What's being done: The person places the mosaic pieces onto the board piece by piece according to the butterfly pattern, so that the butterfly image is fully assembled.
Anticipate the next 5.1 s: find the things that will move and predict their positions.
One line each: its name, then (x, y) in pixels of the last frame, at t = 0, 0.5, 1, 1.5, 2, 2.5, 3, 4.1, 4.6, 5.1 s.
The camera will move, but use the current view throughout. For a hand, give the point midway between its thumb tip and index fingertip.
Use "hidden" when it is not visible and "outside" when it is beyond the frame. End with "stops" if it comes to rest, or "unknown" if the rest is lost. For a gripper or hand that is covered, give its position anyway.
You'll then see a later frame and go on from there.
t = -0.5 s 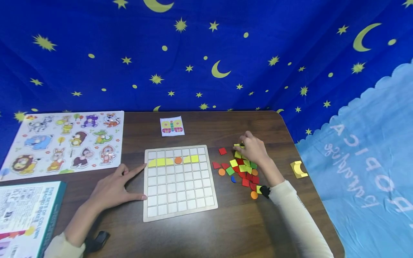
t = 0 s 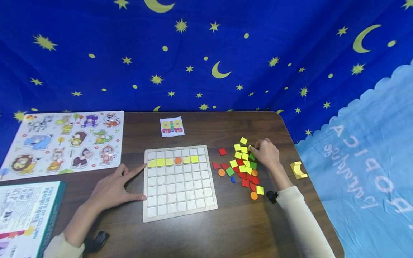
yellow square tile: (250, 148) (250, 148) (251, 146) (251, 146) (244, 142) (226, 150) (209, 156) (201, 158) stops
right hand: (252, 150) (252, 151) (250, 150) (249, 149) (240, 147) (223, 152) (206, 158) (199, 159) (201, 159) (221, 151)

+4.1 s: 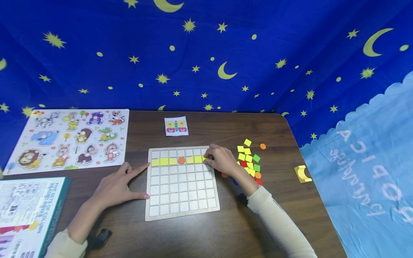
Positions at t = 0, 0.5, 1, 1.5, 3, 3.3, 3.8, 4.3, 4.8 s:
yellow square tile: (241, 149) (241, 149) (241, 149) (241, 149) (235, 150) (226, 152) (206, 158) (189, 163) (173, 169)
right hand: (202, 160) (205, 159) (224, 152) (241, 150) (235, 153) (225, 155) (204, 159) (187, 165) (172, 171)

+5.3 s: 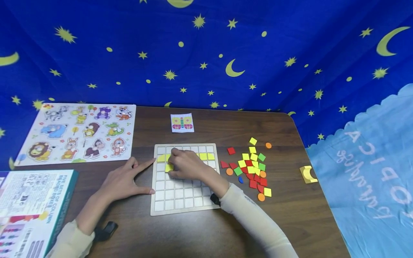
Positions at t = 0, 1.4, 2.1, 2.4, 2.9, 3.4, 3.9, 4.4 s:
yellow square tile: (169, 168) (161, 166) stops
orange round tile: (268, 145) (268, 145) (268, 145) (269, 145) (269, 144) (269, 145) (265, 146) (241, 145)
right hand: (168, 169) (166, 164) (223, 143) (245, 141) (264, 145) (267, 147) (264, 147) (240, 147)

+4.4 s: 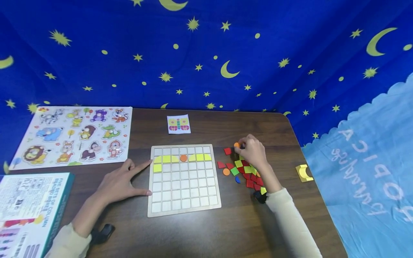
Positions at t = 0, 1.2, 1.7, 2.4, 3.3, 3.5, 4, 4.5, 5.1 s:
orange round tile: (237, 145) (179, 164) (168, 168) stops
right hand: (236, 148) (177, 165) (166, 169) (163, 168) (200, 158) (214, 156) (236, 159) (239, 164) (239, 164)

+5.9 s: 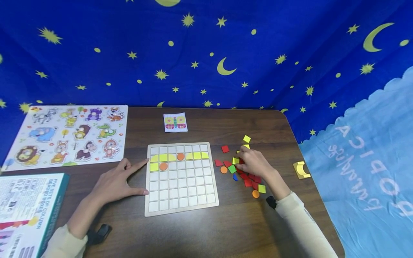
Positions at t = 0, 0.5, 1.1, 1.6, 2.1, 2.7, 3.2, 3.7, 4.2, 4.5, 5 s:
yellow square tile: (236, 161) (224, 159) (202, 162) (187, 165) (177, 165) (172, 166) stops
right hand: (235, 162) (223, 161) (201, 162) (186, 166) (176, 166) (171, 166) (175, 166) (204, 162) (227, 166) (232, 168) (233, 170)

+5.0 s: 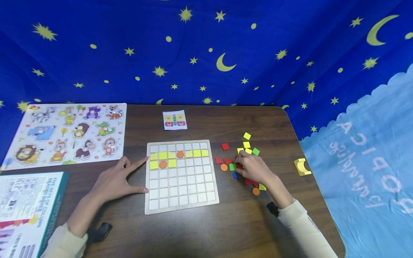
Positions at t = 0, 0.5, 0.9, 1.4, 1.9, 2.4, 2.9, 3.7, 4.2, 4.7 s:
green square tile: (232, 167) (231, 166) (215, 165) (193, 164) (184, 162) stops
right hand: (233, 168) (231, 168) (215, 165) (195, 163) (184, 163) (179, 162) (180, 162) (221, 152) (239, 151) (241, 152)

